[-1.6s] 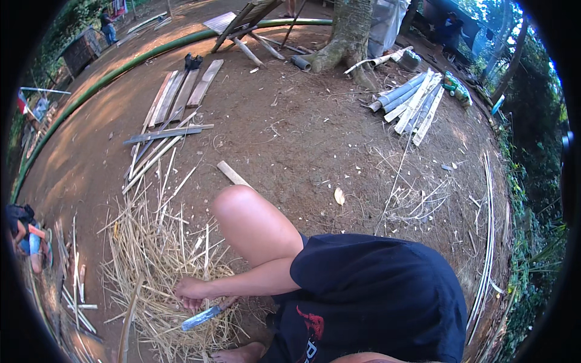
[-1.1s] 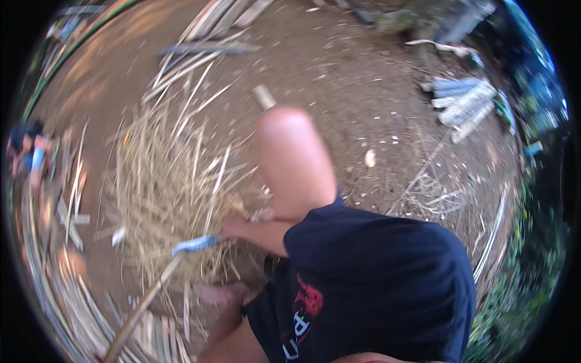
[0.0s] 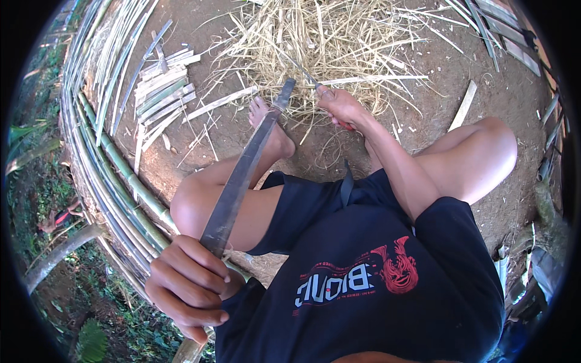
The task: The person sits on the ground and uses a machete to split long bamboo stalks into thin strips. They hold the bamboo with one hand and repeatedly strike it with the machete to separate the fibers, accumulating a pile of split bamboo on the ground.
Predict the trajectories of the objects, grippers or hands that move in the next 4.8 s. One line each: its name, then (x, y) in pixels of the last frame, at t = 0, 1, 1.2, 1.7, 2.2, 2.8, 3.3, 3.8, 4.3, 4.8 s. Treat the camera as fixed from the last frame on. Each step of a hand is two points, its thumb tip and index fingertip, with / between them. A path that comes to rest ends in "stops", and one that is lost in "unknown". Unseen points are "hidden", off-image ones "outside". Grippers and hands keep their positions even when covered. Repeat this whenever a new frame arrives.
machete with red handle: (307, 76) (247, 124) (248, 126) (257, 125) (264, 106) (288, 91) (310, 92) (260, 89) (284, 89) (224, 111)
bamboo strip with dark outer skin: (243, 172) (220, 136) (221, 137) (219, 137) (215, 132) (196, 107) (181, 79) (182, 81) (183, 92) (187, 97)
left hand: (206, 340)/(223, 316) (95, 279)/(141, 281) (100, 286)/(145, 285) (99, 280)/(142, 284) (89, 265)/(132, 269) (42, 187)/(74, 207) (37, 112)/(51, 127) (21, 160)/(53, 125) (19, 182)/(50, 152) (24, 191)/(52, 171)
right hand: (319, 105)/(327, 106) (284, 145)/(293, 140) (284, 148)/(291, 143) (295, 139)/(299, 139) (301, 128)/(302, 129) (309, 113)/(312, 116) (325, 116)/(327, 119) (283, 119)/(286, 118) (300, 115)/(304, 117) (267, 130)/(266, 121)

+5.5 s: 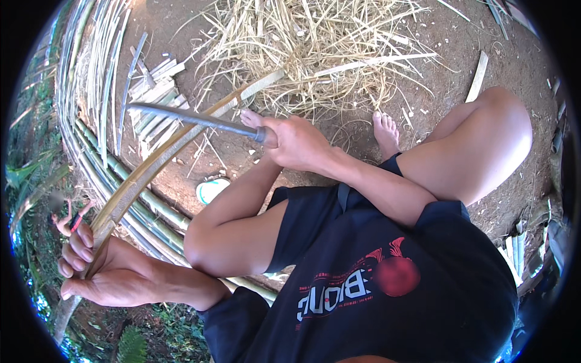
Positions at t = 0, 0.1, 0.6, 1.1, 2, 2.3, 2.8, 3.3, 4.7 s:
machete with red handle: (222, 125) (239, 95) (254, 88) (266, 89) (198, 146) (202, 131) (198, 113) (168, 130) (188, 196)
bamboo strip with dark outer skin: (168, 150) (165, 147) (166, 144) (168, 141) (153, 143) (144, 149) (121, 187) (123, 191) (176, 212)
left hand: (63, 296)/(77, 275) (62, 293)/(76, 271) (60, 274)/(71, 255) (59, 266)/(71, 248) (58, 260)/(55, 248) (58, 262)/(55, 249) (61, 290)/(55, 274) (82, 288)/(59, 245) (147, 313)/(125, 285)
right hand: (272, 135)/(270, 129) (278, 118)/(280, 115) (287, 111)/(292, 112) (294, 117)/(294, 114) (250, 151)/(249, 137) (257, 149)/(257, 135) (245, 160)/(243, 130) (235, 193)/(241, 167) (262, 201)/(245, 185)

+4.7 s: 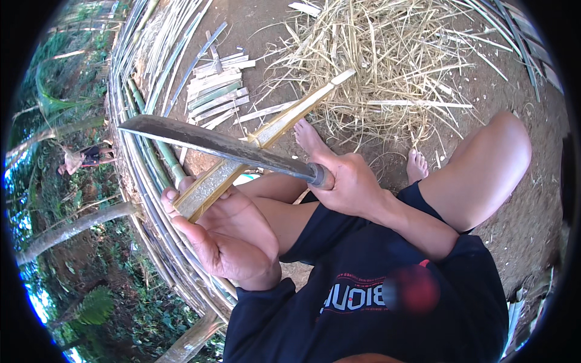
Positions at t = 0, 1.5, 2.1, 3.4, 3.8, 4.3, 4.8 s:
machete with red handle: (250, 154) (273, 138) (321, 95) (283, 110) (302, 103) (327, 93) (356, 108)
bamboo strip with dark outer skin: (254, 145) (276, 134) (284, 118) (256, 112) (245, 112) (245, 80) (240, 42)
left hand: (171, 230)/(167, 191) (174, 233)/(180, 202) (160, 219)/(169, 176) (111, 190)/(140, 163) (104, 175)/(132, 149) (93, 111)/(123, 88) (116, 19)/(138, 6)
right hand: (310, 179)/(302, 160) (328, 155)/(334, 148) (346, 128)/(347, 128) (320, 139)/(323, 136) (329, 132)/(330, 131) (338, 125)/(340, 125) (359, 129)/(364, 133)

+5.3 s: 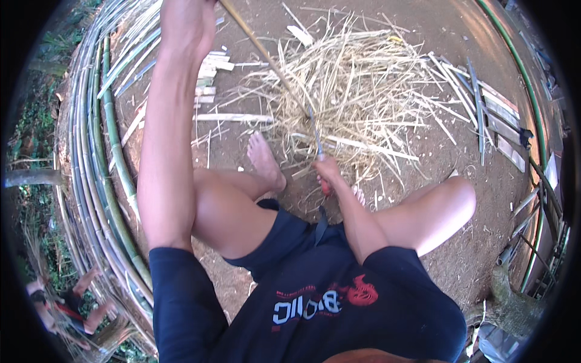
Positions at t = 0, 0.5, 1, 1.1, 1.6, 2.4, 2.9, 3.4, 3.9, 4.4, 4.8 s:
machete with red handle: (319, 143) (307, 121) (287, 112) (279, 111) (299, 118) (314, 139) (300, 125) (276, 104) (278, 107) (252, 103) (269, 102)
bamboo strip with dark outer skin: (261, 50) (227, 53) (237, 65) (237, 65) (240, 66) (200, 75) (218, 57) (231, 56) (234, 63) (231, 70) (229, 71)
left hand: outside outside (141, 4)/(156, 3) (139, 5)/(155, 3) (137, 5)/(153, 6) (80, 46)/(94, 40) (122, 19)/(130, 7) (146, 11)/(136, 14) (150, 23)/(130, 30) (139, 32)/(126, 42) (138, 35)/(121, 46)
right hand: (314, 163)/(317, 167) (300, 146)/(309, 152) (290, 148)/(296, 151) (290, 149)/(297, 152) (302, 149)/(305, 152) (315, 164)/(316, 167) (297, 148)/(301, 154) (278, 145)/(288, 147) (285, 143)/(282, 143) (278, 140)/(277, 140) (279, 135)/(281, 139)

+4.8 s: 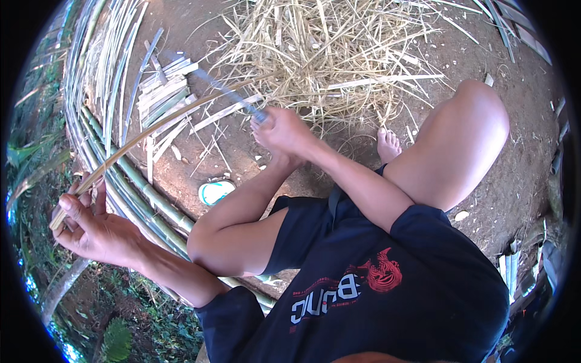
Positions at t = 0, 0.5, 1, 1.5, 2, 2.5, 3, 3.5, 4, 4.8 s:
machete with red handle: (236, 97) (239, 96) (272, 88) (268, 93) (308, 91) (263, 93) (247, 104) (269, 89) (292, 89) (308, 90)
bamboo strip with dark outer skin: (156, 127) (160, 128) (158, 128) (159, 130) (166, 124) (168, 126) (166, 130) (169, 129) (168, 127) (172, 124)
left hand: (66, 201)/(68, 205) (71, 204)/(74, 209) (72, 197)/(77, 208) (79, 190)/(82, 199) (88, 184)/(92, 192) (90, 187)/(94, 196) (90, 192)/(94, 198) (90, 188)/(92, 195) (88, 187)/(88, 194) (93, 185)/(91, 192)
right hand: (264, 126)/(271, 126) (268, 125)/(272, 125) (286, 110)/(289, 114) (293, 117)/(295, 117) (318, 112)/(320, 113) (288, 121)/(290, 122) (287, 124)/(289, 126) (295, 119)/(295, 117) (309, 112)/(310, 110) (316, 115)/(316, 113)

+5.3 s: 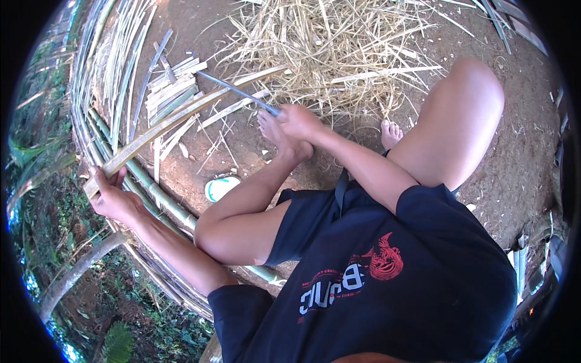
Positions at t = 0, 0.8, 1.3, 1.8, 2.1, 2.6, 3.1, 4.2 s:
machete with red handle: (250, 97) (271, 84) (270, 90) (241, 99) (256, 91) (249, 96) (263, 91) (252, 94)
left hand: (96, 169)/(99, 167) (92, 170)/(95, 169) (91, 170)/(94, 167) (94, 175)/(90, 161) stops
right hand: (275, 125)/(279, 124) (292, 110)/(295, 110) (302, 114)/(304, 112) (271, 127)/(276, 123) (278, 122)/(282, 121) (279, 117)/(285, 119) (293, 114)/(294, 114) (285, 118)/(286, 119)

